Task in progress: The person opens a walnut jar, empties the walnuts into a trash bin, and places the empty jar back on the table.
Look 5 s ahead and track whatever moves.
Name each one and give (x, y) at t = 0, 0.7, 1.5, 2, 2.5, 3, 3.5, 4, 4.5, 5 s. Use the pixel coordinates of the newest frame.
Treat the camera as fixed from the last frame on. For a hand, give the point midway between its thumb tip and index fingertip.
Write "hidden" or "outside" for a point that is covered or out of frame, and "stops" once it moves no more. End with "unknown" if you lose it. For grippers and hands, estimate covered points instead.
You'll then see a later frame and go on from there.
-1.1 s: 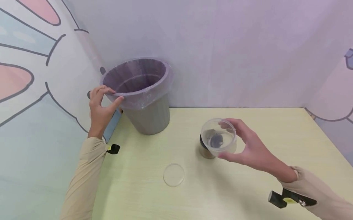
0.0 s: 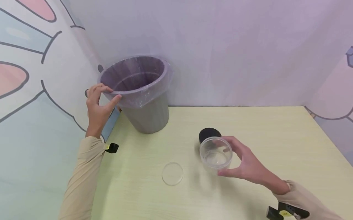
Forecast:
clear round plastic tub: (216, 155) (210, 167) (209, 174) stops
left hand: (113, 93) (113, 93) (113, 93) (113, 92) (113, 93) (113, 96) (116, 100) (142, 113) (160, 122) (176, 130)
right hand: (219, 158) (212, 170) (211, 177) (211, 178) (213, 180) (222, 176) (233, 161) (232, 152) (226, 147) (217, 146)

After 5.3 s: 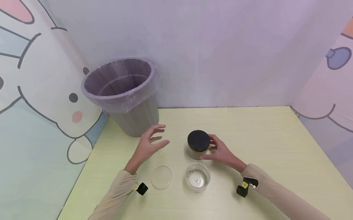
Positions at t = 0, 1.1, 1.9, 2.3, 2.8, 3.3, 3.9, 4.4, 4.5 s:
clear walnut jar: (198, 149) (200, 145) stops
black round jar lid: (199, 141) (197, 140) (193, 143) (191, 143) (189, 139) (189, 142) stops
left hand: (166, 135) (181, 137) (197, 145) (197, 146) (194, 137) (191, 147) (193, 143) (192, 148) (191, 149)

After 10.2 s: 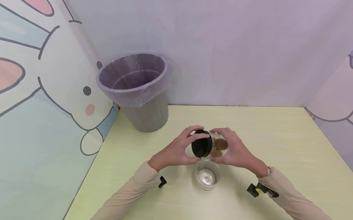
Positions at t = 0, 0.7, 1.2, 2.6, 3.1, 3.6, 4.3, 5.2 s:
clear walnut jar: (215, 144) (215, 144) (215, 142) (217, 139) (217, 137) (217, 136) (216, 132) (215, 123)
black round jar lid: (202, 144) (198, 144) (194, 142) (182, 144) (181, 146) (179, 146) (178, 149) (176, 150)
left hand: (205, 150) (203, 146) (200, 145) (188, 146) (186, 148) (184, 147) (183, 149) (179, 148)

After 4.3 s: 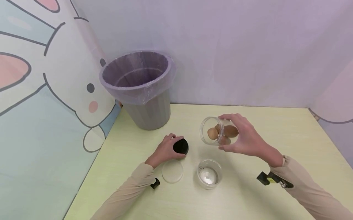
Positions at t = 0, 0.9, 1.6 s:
clear walnut jar: (219, 131) (218, 123) (218, 116)
left hand: (185, 148) (180, 147) (163, 131)
right hand: (222, 134) (221, 126) (221, 120)

